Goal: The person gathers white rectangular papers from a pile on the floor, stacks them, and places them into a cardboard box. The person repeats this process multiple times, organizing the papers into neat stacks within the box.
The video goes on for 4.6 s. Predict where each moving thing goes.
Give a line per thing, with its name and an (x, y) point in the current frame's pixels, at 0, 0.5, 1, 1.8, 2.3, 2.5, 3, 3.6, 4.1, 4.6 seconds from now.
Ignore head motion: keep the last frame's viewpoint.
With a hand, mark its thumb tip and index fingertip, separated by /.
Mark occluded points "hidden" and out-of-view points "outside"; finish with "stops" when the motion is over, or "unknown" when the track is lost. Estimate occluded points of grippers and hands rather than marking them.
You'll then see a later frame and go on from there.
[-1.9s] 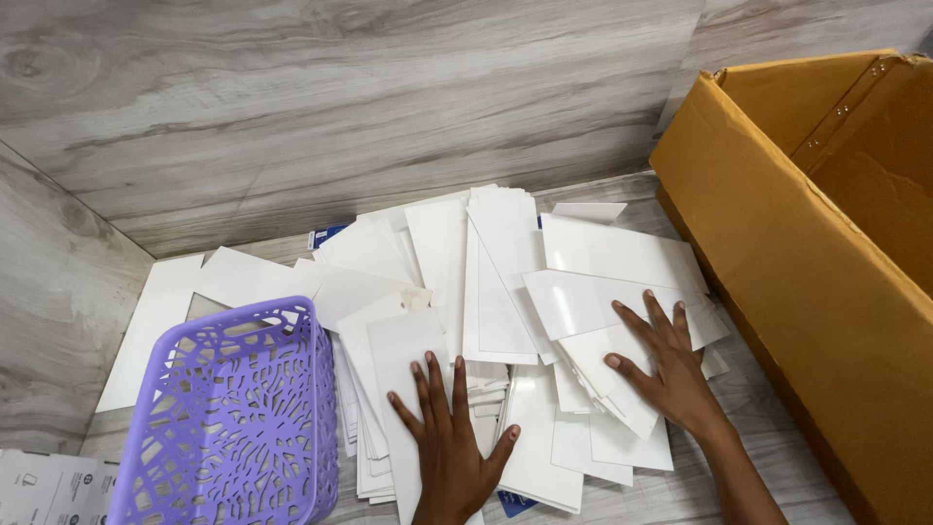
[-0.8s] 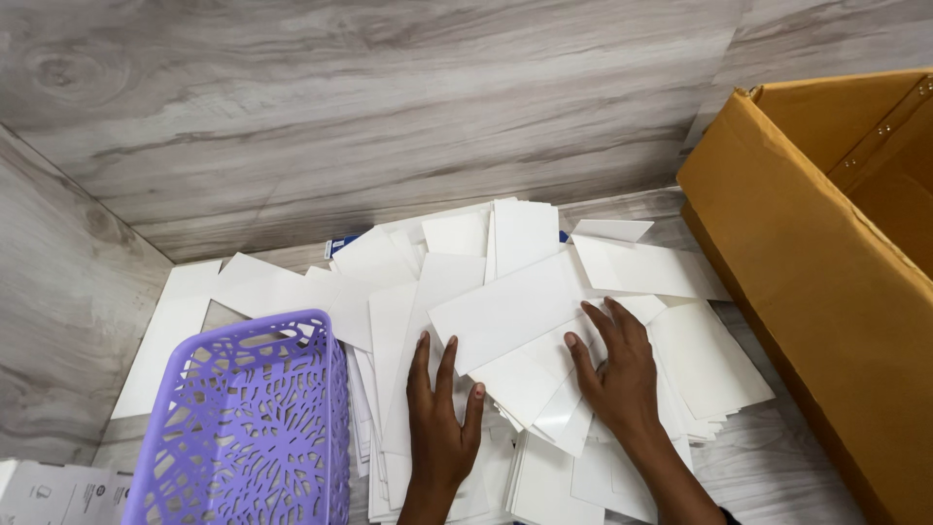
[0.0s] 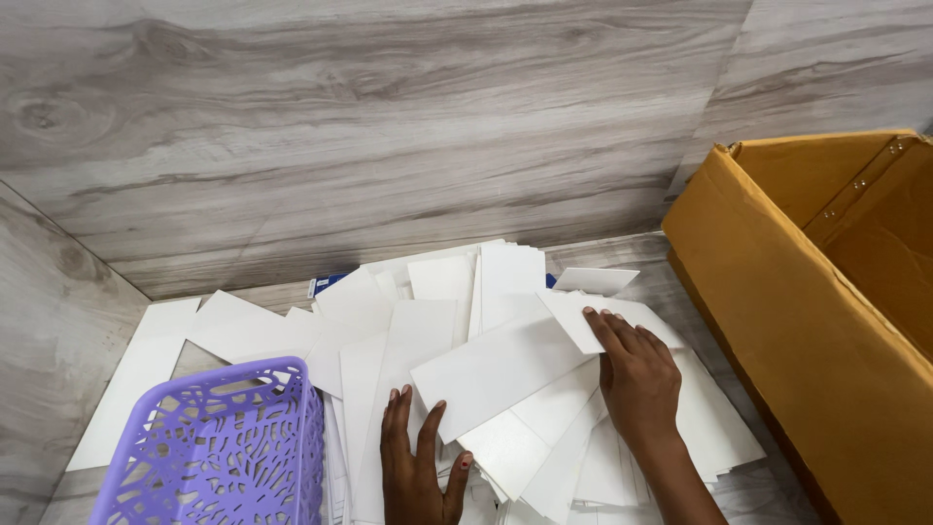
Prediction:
stack of white rectangular papers: (499, 372) (449, 415) (388, 415) (407, 413) (452, 429) (446, 425) (459, 422) stops
left hand: (463, 448)/(436, 406) (435, 451)/(434, 410) (366, 454)/(367, 399) (392, 462)/(384, 399) (452, 467)/(420, 411) (454, 462)/(422, 411) (470, 461)/(429, 405) (467, 458)/(424, 402) (465, 425)/(431, 401) (465, 435)/(430, 403)
right hand: (608, 346)/(591, 310) (540, 405)/(496, 377) (470, 436)/(506, 380) (539, 429)/(543, 368) (507, 400)/(555, 334) (507, 396)/(555, 332) (511, 398)/(563, 340) (550, 456)/(550, 387) (498, 481)/(490, 436) (616, 441)/(622, 356)

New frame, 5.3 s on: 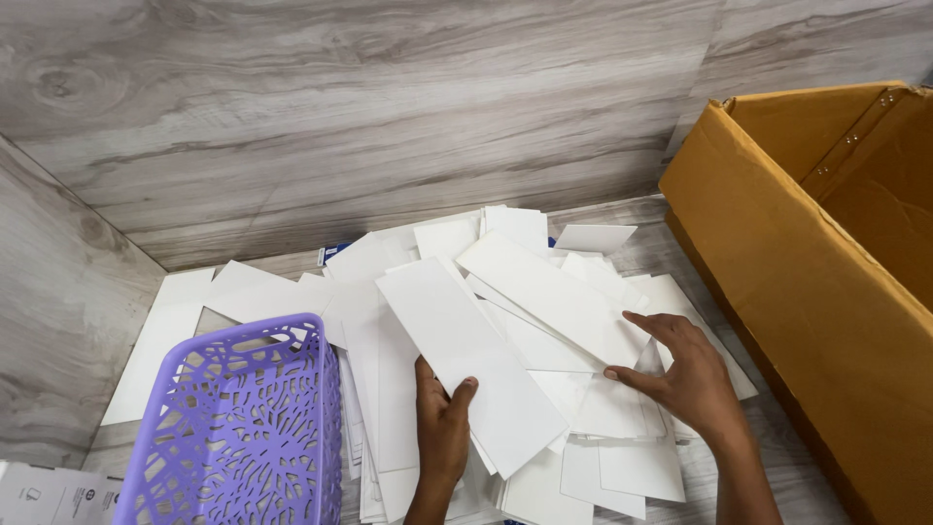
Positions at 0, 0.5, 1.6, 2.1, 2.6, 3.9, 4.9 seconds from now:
stack of white rectangular papers: (469, 366) (478, 362) (478, 363) (469, 362) (484, 365) (560, 236) (869, 146)
left hand: (472, 381)/(442, 345) (480, 364)/(451, 351) (480, 363)/(450, 349) (495, 369)/(451, 348) (501, 379)/(451, 339) (525, 286)/(497, 246) (795, 216)/(695, 128)
right hand: (604, 378)/(630, 319) (538, 459)/(536, 375) (579, 378)/(603, 336) (552, 437)/(557, 347) (615, 370)/(635, 325) (539, 297)/(564, 245) outside

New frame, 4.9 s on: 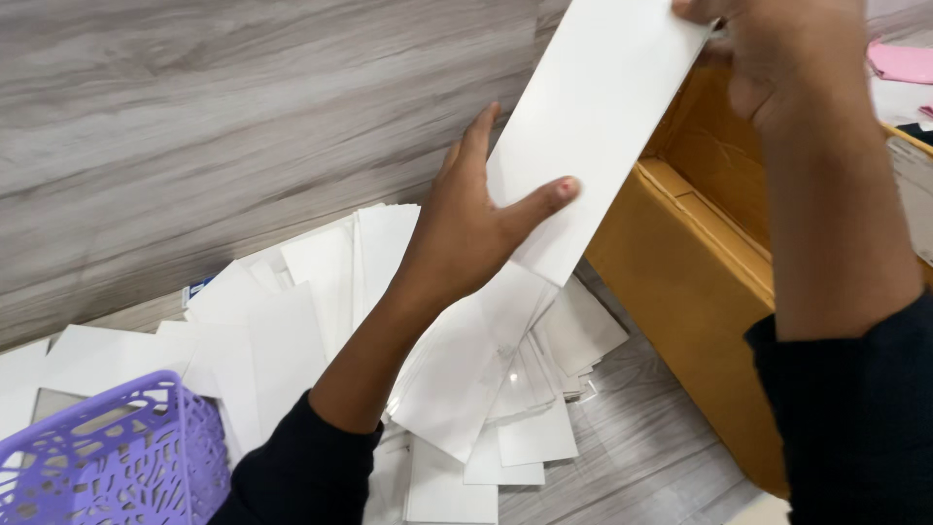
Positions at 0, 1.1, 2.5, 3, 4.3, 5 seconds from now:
stack of white rectangular papers: (598, 124) (655, 186) (639, 207) stops
stack of white rectangular papers: hidden hidden hidden hidden (479, 370) (436, 380)
large brown cardboard box: (736, 255) (736, 255) (731, 241) (735, 244) (620, 271) (620, 271)
left hand: (573, 195)/(491, 117) (645, 216)/(609, 173) (777, 238)/(704, 246) (711, 318)/(648, 292) (408, 394)/(412, 386) (355, 416)/(382, 386)
right hand: outside (723, 189)/(721, 196) (765, 114)/(776, 80) (779, 147)/(800, 105) (426, 464)/(473, 375) (445, 455)/(414, 430)

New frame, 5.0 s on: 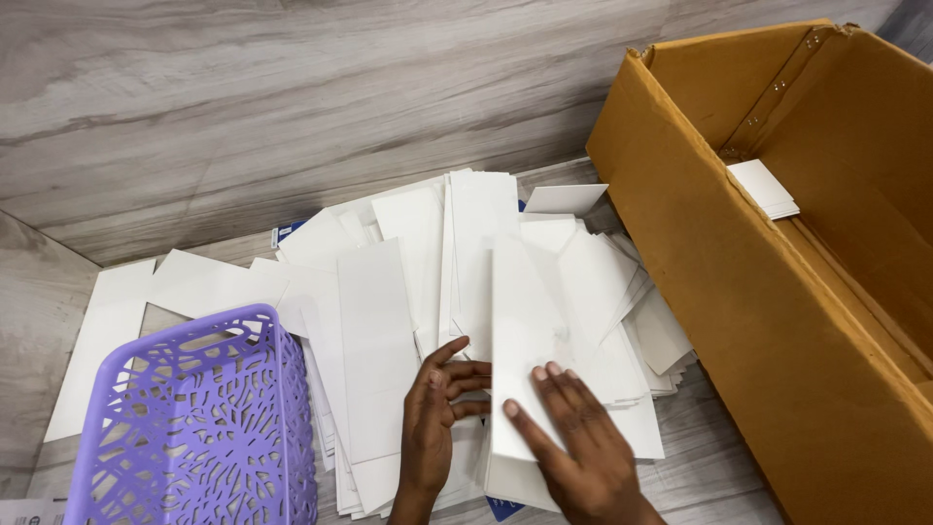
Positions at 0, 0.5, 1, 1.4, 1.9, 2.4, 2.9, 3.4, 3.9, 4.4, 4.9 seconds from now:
stack of white rectangular papers: (531, 350) (466, 347) (465, 347) (467, 355) (439, 351) (448, 357) (465, 360) (431, 354) (426, 354) (467, 370) (424, 358)
left hand: (440, 372)/(464, 347) (456, 385)/(428, 340) (451, 382)/(428, 343) (467, 386)/(437, 342) (429, 385)/(409, 342) (431, 384)/(413, 344) (454, 381)/(434, 349) (412, 384)/(398, 343) (404, 385)/(394, 341) (420, 372)/(423, 349) (410, 386)/(389, 342)
right hand: (531, 427)/(504, 398) (538, 447)/(547, 335) (594, 398)/(565, 375) (502, 489)/(486, 411) (511, 448)/(517, 352) (557, 396)/(535, 360) (505, 469)/(485, 434) (524, 409)/(529, 356) (533, 410)/(530, 368) (512, 483)/(501, 455) (517, 419)/(548, 342)

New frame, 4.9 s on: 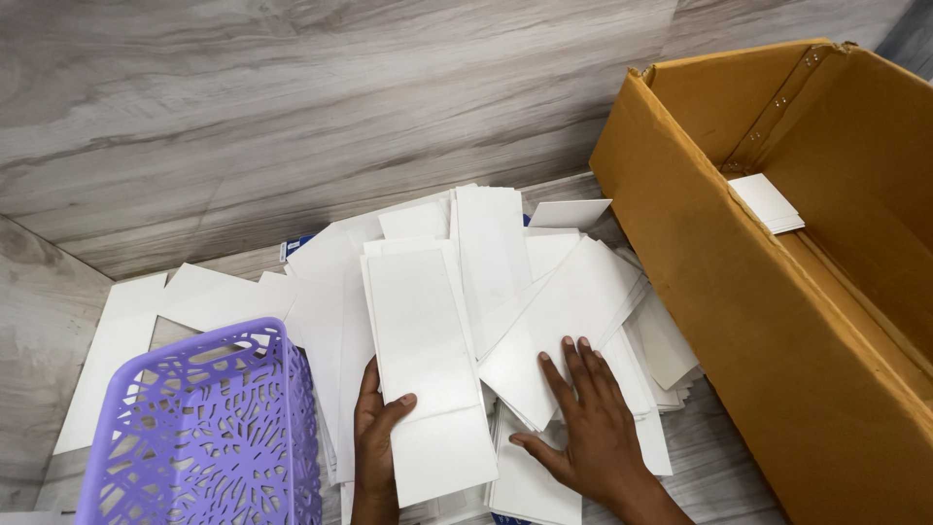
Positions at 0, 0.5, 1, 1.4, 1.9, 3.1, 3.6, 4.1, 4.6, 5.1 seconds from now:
stack of white rectangular papers: (426, 369) (430, 375) (455, 375) (461, 372) (445, 372) (458, 373) (497, 351) (534, 258) (566, 209) (701, 140)
left hand: (412, 398)/(390, 353) (408, 400)/(393, 352) (435, 393)/(422, 358) (442, 402)/(418, 357) (425, 402)/(407, 354) (437, 394)/(417, 358) (491, 398)/(459, 343) (521, 315)/(463, 256) (503, 316)/(471, 236) (636, 262)/(560, 131)
right hand: (519, 430)/(549, 352) (539, 417)/(543, 373) (553, 450)/(548, 424) (538, 418)/(546, 370) (547, 409)/(553, 379) (550, 442)/(557, 405) (532, 410)/(543, 356) (530, 318)/(553, 264) (561, 262)/(667, 179) unknown

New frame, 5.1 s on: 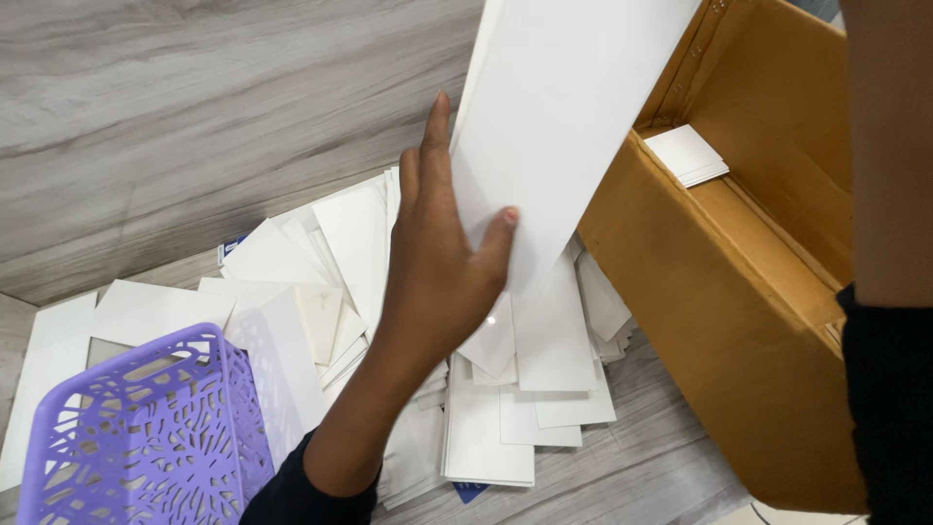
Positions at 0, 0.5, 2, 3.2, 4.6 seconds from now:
stack of white rectangular papers: (685, 156) (685, 156) (685, 156) (648, 136) (638, 167)
stack of white rectangular papers: (561, 102) (810, 49) (717, 206) (762, 254) (774, 246)
left hand: (522, 228)/(430, 106) (752, 197)/(680, 57) (641, 244)/(639, 181) (670, 211)/(660, 189) (665, 205)/(670, 202)

